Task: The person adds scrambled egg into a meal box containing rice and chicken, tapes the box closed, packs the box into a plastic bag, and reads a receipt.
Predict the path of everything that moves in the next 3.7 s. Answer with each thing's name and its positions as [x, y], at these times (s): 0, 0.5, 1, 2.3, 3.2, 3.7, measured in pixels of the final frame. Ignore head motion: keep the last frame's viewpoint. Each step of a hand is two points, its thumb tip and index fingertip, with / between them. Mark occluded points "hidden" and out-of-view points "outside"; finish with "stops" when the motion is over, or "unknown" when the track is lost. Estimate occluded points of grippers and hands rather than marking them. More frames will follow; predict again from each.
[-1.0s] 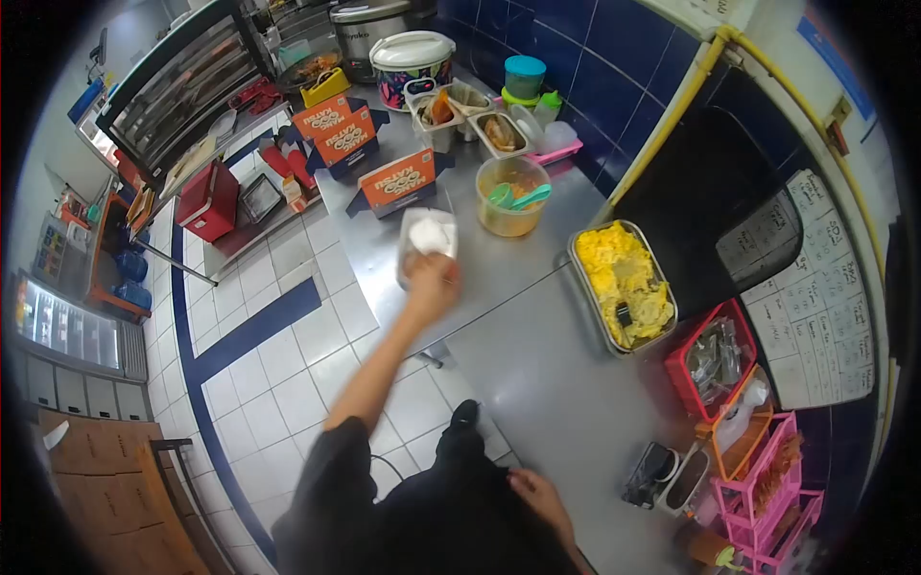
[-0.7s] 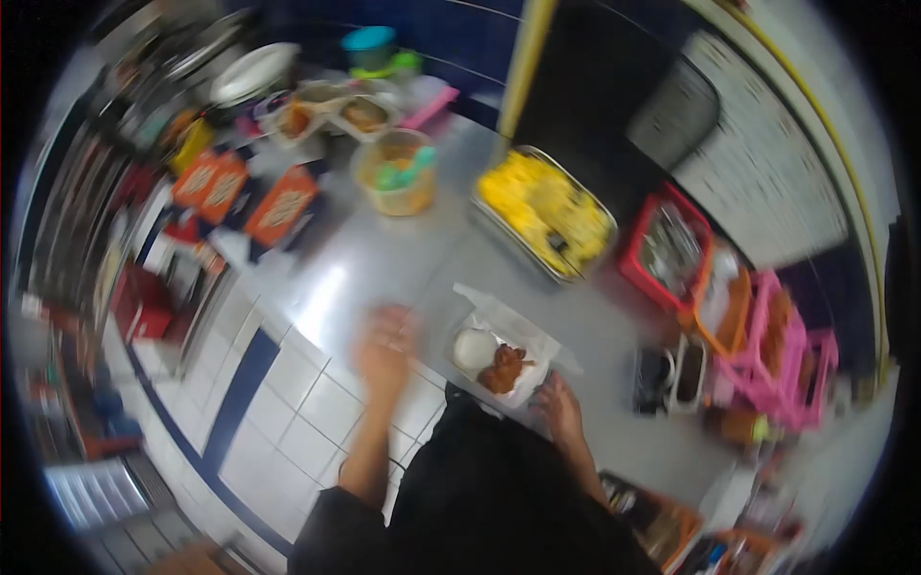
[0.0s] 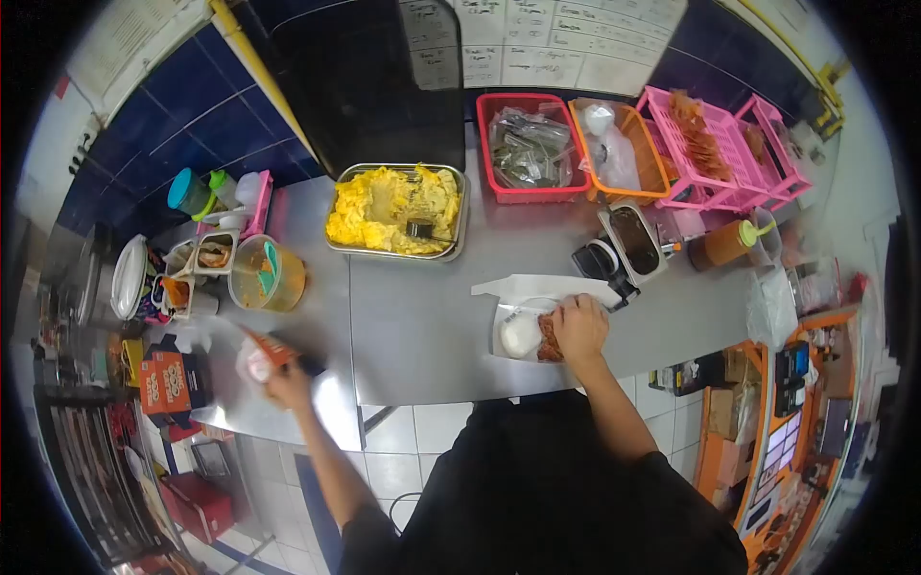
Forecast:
meal box with plain rice and dark fried chicken: [537, 325] [555, 327] stops
orange meal box with wrapped rice and golden chicken: [268, 358] [447, 338] stops
white paper receipt: hidden [522, 350] [520, 377] [458, 348] [430, 356] [586, 303]
small clear sauce packet: hidden hidden hidden [561, 341] [522, 307] hidden
left hand: [290, 354]/[282, 354] [535, 360]/[547, 369] [530, 383]/[475, 365] [474, 408]/[447, 324] [440, 418]/[418, 329] [598, 362]/[575, 276]
right hand: [558, 309]/[569, 305] [556, 402]/[557, 392] [515, 174]/[506, 151] [562, 319]/[564, 307] [535, 324]/[528, 314] [784, 249]/[824, 236]

